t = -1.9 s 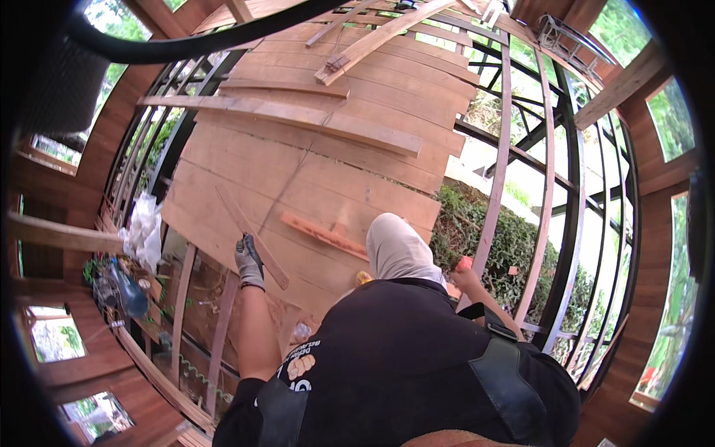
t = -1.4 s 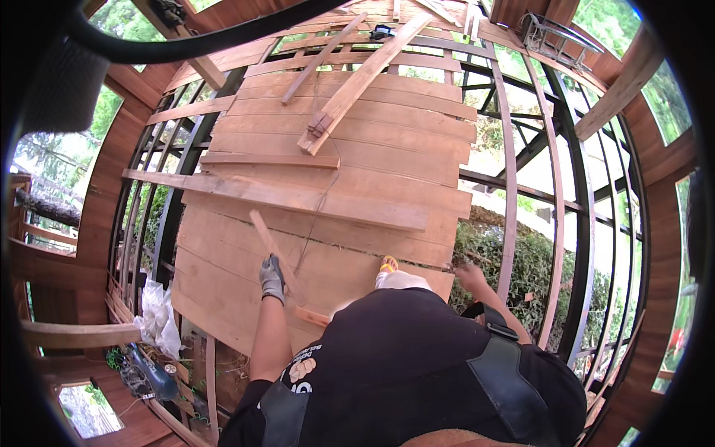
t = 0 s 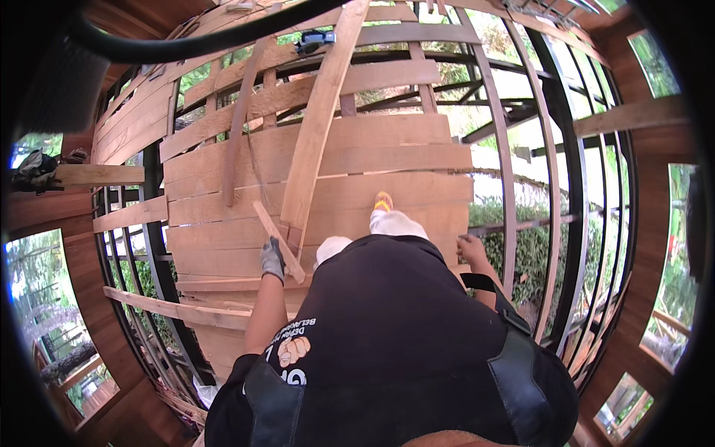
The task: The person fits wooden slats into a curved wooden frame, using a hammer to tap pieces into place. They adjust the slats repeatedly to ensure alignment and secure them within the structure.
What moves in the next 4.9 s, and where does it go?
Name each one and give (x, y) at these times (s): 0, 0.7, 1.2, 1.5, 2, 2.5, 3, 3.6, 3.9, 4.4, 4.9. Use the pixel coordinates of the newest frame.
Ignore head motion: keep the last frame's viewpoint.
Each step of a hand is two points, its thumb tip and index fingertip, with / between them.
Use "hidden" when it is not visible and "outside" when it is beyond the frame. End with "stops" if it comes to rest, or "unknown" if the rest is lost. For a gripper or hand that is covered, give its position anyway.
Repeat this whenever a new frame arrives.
short wooden slat: (279, 241) (261, 161) (257, 174) (262, 149) (251, 56) (249, 63) (254, 165) (221, 124) (202, 130) (203, 135) (155, 106)
left hand: (274, 233)/(278, 239) (255, 158)/(262, 165) (257, 164)/(264, 172) (250, 145)/(258, 153) (256, 58)/(258, 61) (247, 60)/(247, 65) (245, 162)/(248, 167) (222, 129)/(227, 135) (184, 132)/(188, 133) (201, 133)/(205, 134) (150, 107)/(155, 107)
right hand: (460, 239)/(461, 240) (416, 113)/(420, 116) (391, 74)/(397, 78) (381, 55)/(385, 58) (320, 41)/(323, 47) (300, 38)/(309, 42) (365, 14)/(366, 17) (319, 21)/(323, 23) (285, 12)/(289, 14) (277, 12)/(281, 13) (234, 3)/(238, 4)

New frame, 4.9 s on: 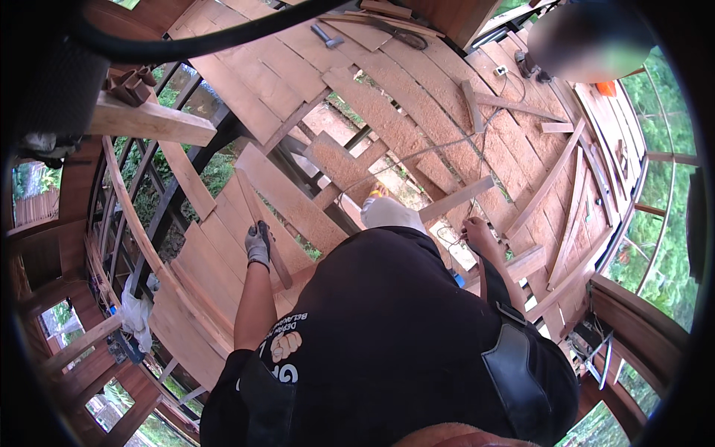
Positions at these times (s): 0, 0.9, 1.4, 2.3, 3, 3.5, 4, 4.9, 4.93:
short wooden slat: (264, 230) (320, 171) (330, 116) (379, 108) (417, 118) (454, 198) (346, 303) (261, 358) (254, 366)
dark-handled hatchet: (326, 37) (326, 37) (326, 37) (331, 36) (338, 20) hidden hidden hidden hidden
left hand: (257, 221)/(264, 226) (326, 145)/(329, 154) (321, 126)/(330, 131) (379, 101)/(385, 108) (413, 126)/(414, 122) (447, 213)/(448, 204) (342, 315)/(343, 306) (265, 367)/(266, 361) (254, 373)/(253, 367)
right hand: (464, 221)/(463, 225) (503, 131)/(502, 137) (470, 80)/(473, 85) (336, 39)/(328, 42) (345, 19)/(339, 19) (326, 47)/(321, 46) (252, 144)/(249, 139) (182, 253)/(181, 245) (180, 254)/(179, 246)

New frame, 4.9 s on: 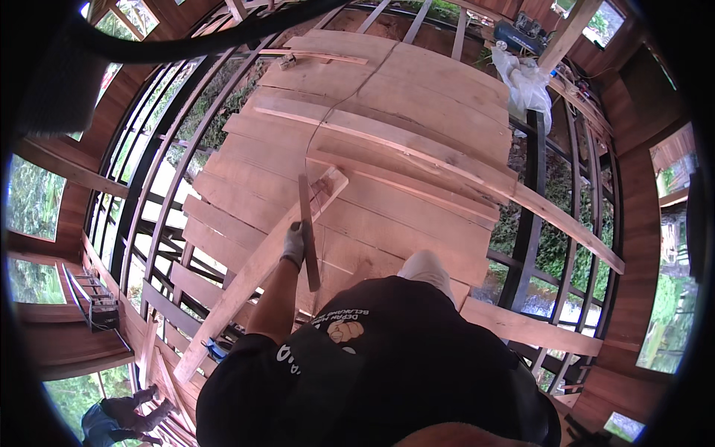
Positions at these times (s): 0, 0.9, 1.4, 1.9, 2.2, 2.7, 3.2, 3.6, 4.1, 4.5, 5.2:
short wooden slat: (307, 232) (322, 169) (340, 23) (334, 15) (330, 3) outside outside outside outside outside outside
dark-handled hatchet: hidden (486, 112) (459, 50) (438, 13) outside outside outside outside outside outside outside
left hand: (303, 219)/(308, 226) (330, 165)/(334, 172) (334, 18)/(339, 21) (331, 13)/(332, 15) (326, 2)/(327, 3) outside outside outside outside outside outside
right hand: (457, 315)/(462, 320) (481, 136)/(486, 142) (451, 57)/(455, 59) (439, 39)/(442, 41) (428, 9)/(430, 11) outside outside outside outside outside outside

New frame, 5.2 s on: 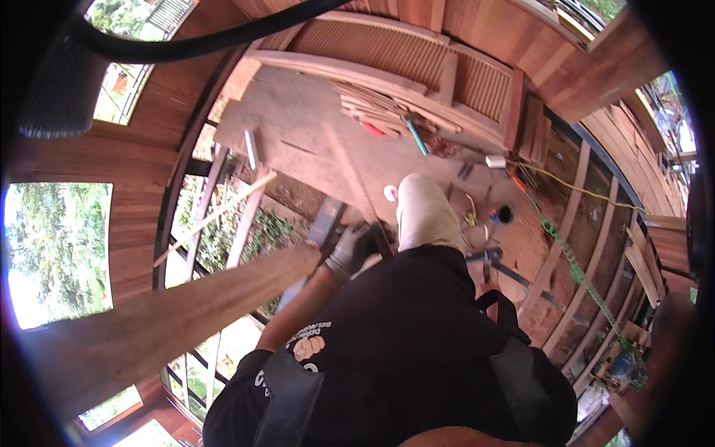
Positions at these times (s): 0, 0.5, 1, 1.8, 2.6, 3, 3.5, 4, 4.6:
short wooden slat: (360, 190) (377, 78) (406, 117) (414, 114) (413, 133) (408, 133) (385, 140) (394, 140) (366, 141)
dark-handled hatchet: (488, 250) (443, 189) (429, 182) (429, 175) stops
red-handled knife: (371, 127) (371, 127) (369, 127) (367, 125) (392, 130) (393, 130) (397, 139) (397, 137) (400, 145)
left hand: (369, 220)/(383, 225) (364, 95)/(361, 102) (388, 116)/(387, 119) (386, 111)/(391, 112) (382, 127)/(390, 129) (375, 123)/(383, 125) (351, 118)/(356, 120) (358, 122)/(366, 123) (327, 114)/(339, 114)
right hand: (476, 280)/(482, 283) (438, 181)/(445, 185) (422, 199)/(425, 195) (370, 136)/(372, 135) (391, 146)/(394, 147) (389, 145)/(394, 146) (392, 153)/(396, 154) (391, 150)/(398, 151) (393, 158)/(397, 161)

